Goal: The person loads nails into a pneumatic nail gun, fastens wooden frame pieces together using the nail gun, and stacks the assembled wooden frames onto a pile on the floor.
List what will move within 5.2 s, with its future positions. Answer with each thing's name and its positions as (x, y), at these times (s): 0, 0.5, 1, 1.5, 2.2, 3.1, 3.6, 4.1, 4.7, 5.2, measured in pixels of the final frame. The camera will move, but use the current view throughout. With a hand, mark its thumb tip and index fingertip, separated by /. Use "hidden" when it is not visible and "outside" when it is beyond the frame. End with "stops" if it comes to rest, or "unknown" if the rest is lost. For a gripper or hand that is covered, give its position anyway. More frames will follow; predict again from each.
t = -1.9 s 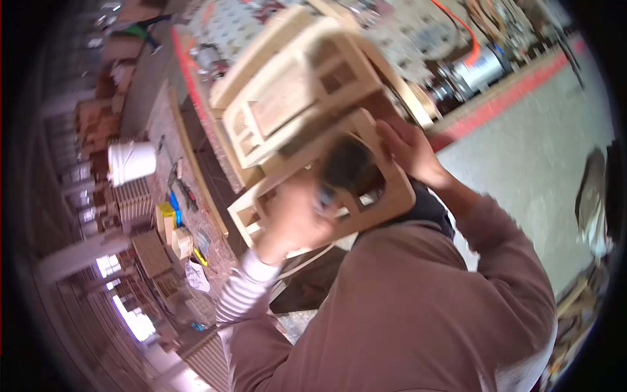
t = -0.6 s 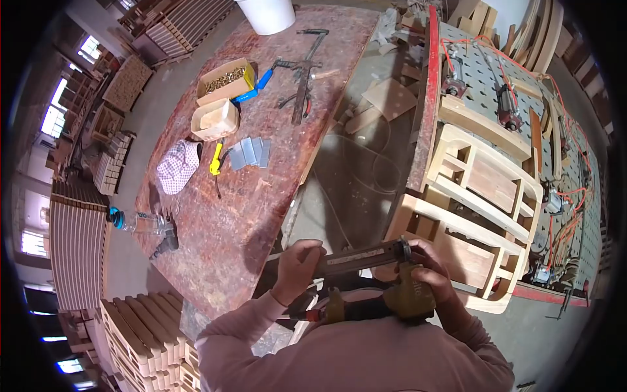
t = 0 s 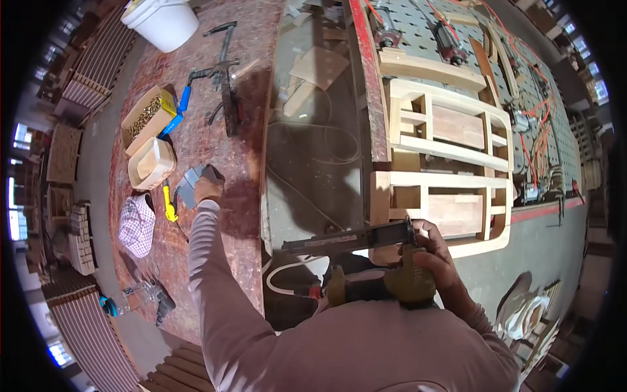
yellow pneumatic nail gun: (382, 272) (411, 287) (481, 297) (497, 291) (496, 260) (516, 253) (525, 214) (539, 183) (537, 184) (537, 189)
silver strip of nails: (209, 173) (322, 192) (505, 271) (518, 263) (533, 233) hidden hidden hidden hidden hidden
left hand: (216, 180)/(207, 185) (300, 201)/(302, 195) (464, 277)/(470, 279) (491, 262)/(486, 257) (454, 211)/(453, 211) (500, 237)/(492, 224) (524, 226)/(524, 213) (538, 190)/(534, 187) stops
right hand: (416, 261)/(407, 228) (439, 267)/(433, 235) (490, 281)/(491, 261) (506, 275)/(506, 258) (512, 249)/(507, 227) (531, 234)/(522, 224) (530, 216)/(523, 205) (497, 219)/(501, 211) stops

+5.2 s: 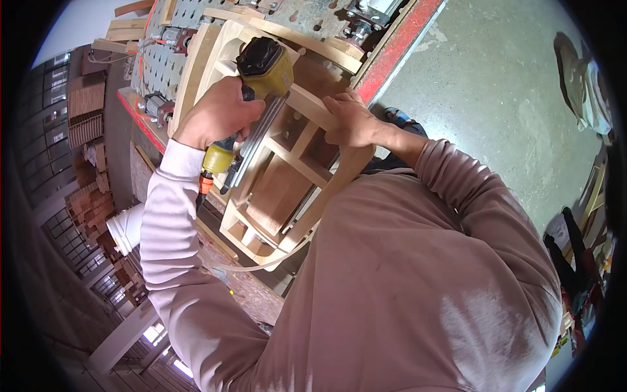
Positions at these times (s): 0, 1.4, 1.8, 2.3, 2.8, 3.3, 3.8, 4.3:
yellow pneumatic nail gun: (253, 98) (294, 178) (346, 176) (348, 184) (351, 185) (344, 185) (340, 184) (344, 262)
wooden frame with rounded corners: (284, 186) (287, 168) (288, 173) (288, 173) (285, 174) (283, 173) (281, 174) (263, 205)
left hand: (254, 109)/(252, 114) (300, 185)/(305, 178) (339, 199)/(337, 165) (341, 212)/(328, 169) (346, 206)/(331, 169) (340, 207)/(327, 171) (335, 201)/(326, 172) (356, 274)/(334, 265)
right hand: (330, 134)/(332, 115) (357, 136)/(370, 148) (366, 148)/(374, 152) (367, 150)/(375, 149) (366, 152)/(372, 150) (367, 151)/(372, 152) (367, 151)/(374, 149) (272, 167)/(261, 158)

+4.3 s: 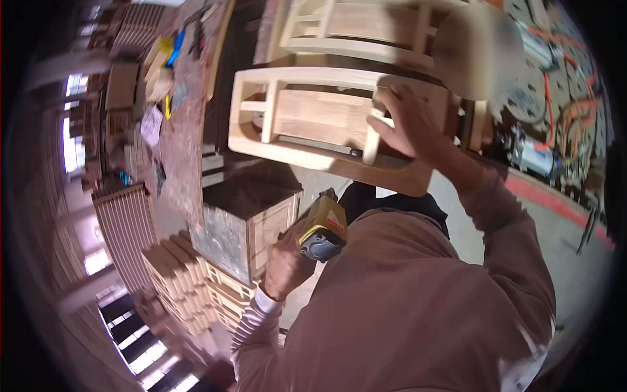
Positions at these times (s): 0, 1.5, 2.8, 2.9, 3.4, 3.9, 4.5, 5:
yellow pneumatic nail gun: (319, 231) (312, 286) (299, 229) (311, 234) (320, 237) (296, 217) (201, 188) (204, 164)
wooden frame with rounded corners: (328, 122) (218, 258) (214, 232) stops
wooden frame with rounded corners: (362, 24) hidden (382, 32) (382, 35) (381, 43) (374, 83) (349, 114) (350, 111)
left hand: (315, 248)/(312, 225) (316, 288)/(319, 289) (308, 238)/(303, 234) (320, 242)/(316, 238) (333, 247)/(327, 243) (303, 227)/(300, 223) (197, 188)/(200, 185) (203, 169)/(202, 168)
right hand: (376, 116)/(380, 102) (212, 244)/(213, 238) outside outside outside (381, 44)/(365, 27) (334, 84)/(327, 68) (371, 90)/(377, 61)

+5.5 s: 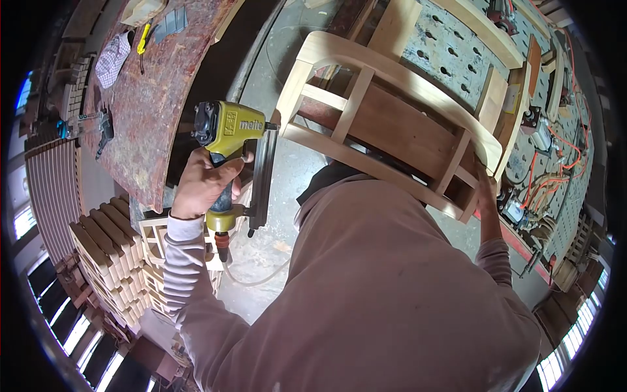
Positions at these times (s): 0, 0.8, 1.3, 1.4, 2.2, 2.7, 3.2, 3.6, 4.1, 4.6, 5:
yellow pneumatic nail gun: (235, 152) (243, 104) (284, 28) (290, 24) (302, 26) (292, 81) (286, 100) (300, 106) (326, 119) (312, 118) (312, 124)
wooden frame with rounded corners: (392, 125) (390, 130) (394, 131) (394, 132) (391, 135) (395, 135) stops
left hand: (238, 166)/(222, 163) (246, 125)/(247, 124) (287, 35)/(285, 36) (293, 33)/(289, 35) (302, 36)/(296, 39) (290, 107)/(294, 99) (286, 127)/(289, 120) (299, 124)/(304, 118) (330, 135)/(333, 130) (316, 134)/(317, 133) (315, 142)/(318, 135)

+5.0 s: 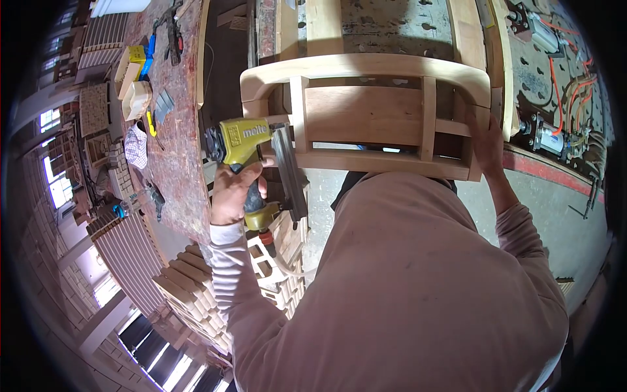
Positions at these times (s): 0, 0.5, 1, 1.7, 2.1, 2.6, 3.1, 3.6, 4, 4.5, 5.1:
yellow pneumatic nail gun: (252, 159) (264, 171) (266, 155) (267, 118) (263, 114) (266, 112) (403, 116) (406, 107) (402, 104) (423, 125) (468, 133)
wooden frame with rounded corners: (365, 116) (365, 114) (366, 114) (364, 111) (362, 112) (363, 110) (405, 114) (428, 117) (426, 117) (431, 117) (439, 129)
left hand: (259, 171)/(262, 164) (279, 190)/(274, 181) (278, 174)/(270, 171) (245, 135)/(262, 103) (237, 134)/(254, 100) (243, 129)/(258, 102) (370, 127)/(399, 96) (378, 123)/(409, 103) (377, 118)/(387, 110) (414, 140)/(425, 132) (458, 151)/(463, 145)
right hand: (469, 114)/(474, 117) (469, 115)/(475, 117) (470, 115)/(477, 116) (468, 116)/(479, 116) (472, 120)/(482, 111) (469, 118)/(482, 110) (469, 125)/(480, 112) (467, 129)/(482, 113) (467, 129)/(483, 113) (472, 125)/(484, 113) (477, 123)/(485, 113)

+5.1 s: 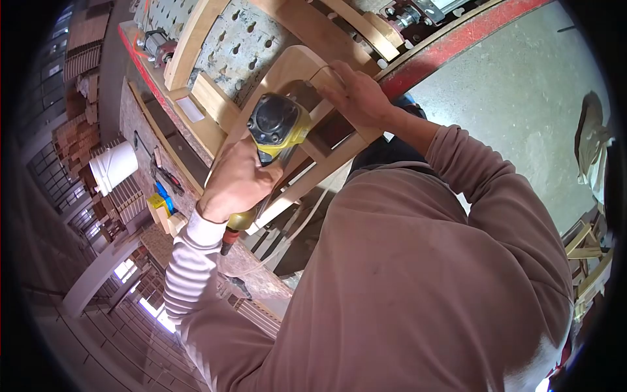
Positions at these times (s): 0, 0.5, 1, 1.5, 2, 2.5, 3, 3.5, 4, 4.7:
yellow pneumatic nail gun: (272, 142) (271, 184) (273, 189) (329, 151) (348, 140) (347, 146) (355, 157) (297, 151) (269, 95) (258, 94)
wooden frame with rounded corners: (294, 137) (283, 132) (280, 135) (289, 137) (306, 132) (311, 138) (310, 146) (311, 143) (302, 135) (294, 129)
left hand: (272, 166)/(280, 152) (281, 198)/(279, 191) (283, 208)/(282, 202) (337, 180)/(341, 168) (355, 168)/(358, 160) (348, 177)/(354, 171) (342, 186)/(355, 181) (299, 168)/(307, 150) (268, 89)/(274, 92) (261, 93)/(259, 95)
right hand: (325, 92)/(332, 69) (327, 91)/(333, 71) (326, 88)/(332, 71) (320, 87)/(339, 81) (319, 89)/(338, 85) (320, 87)/(335, 84) (320, 87)/(336, 84) (338, 98)/(344, 91) (338, 115)/(347, 90) (338, 114)/(343, 82)

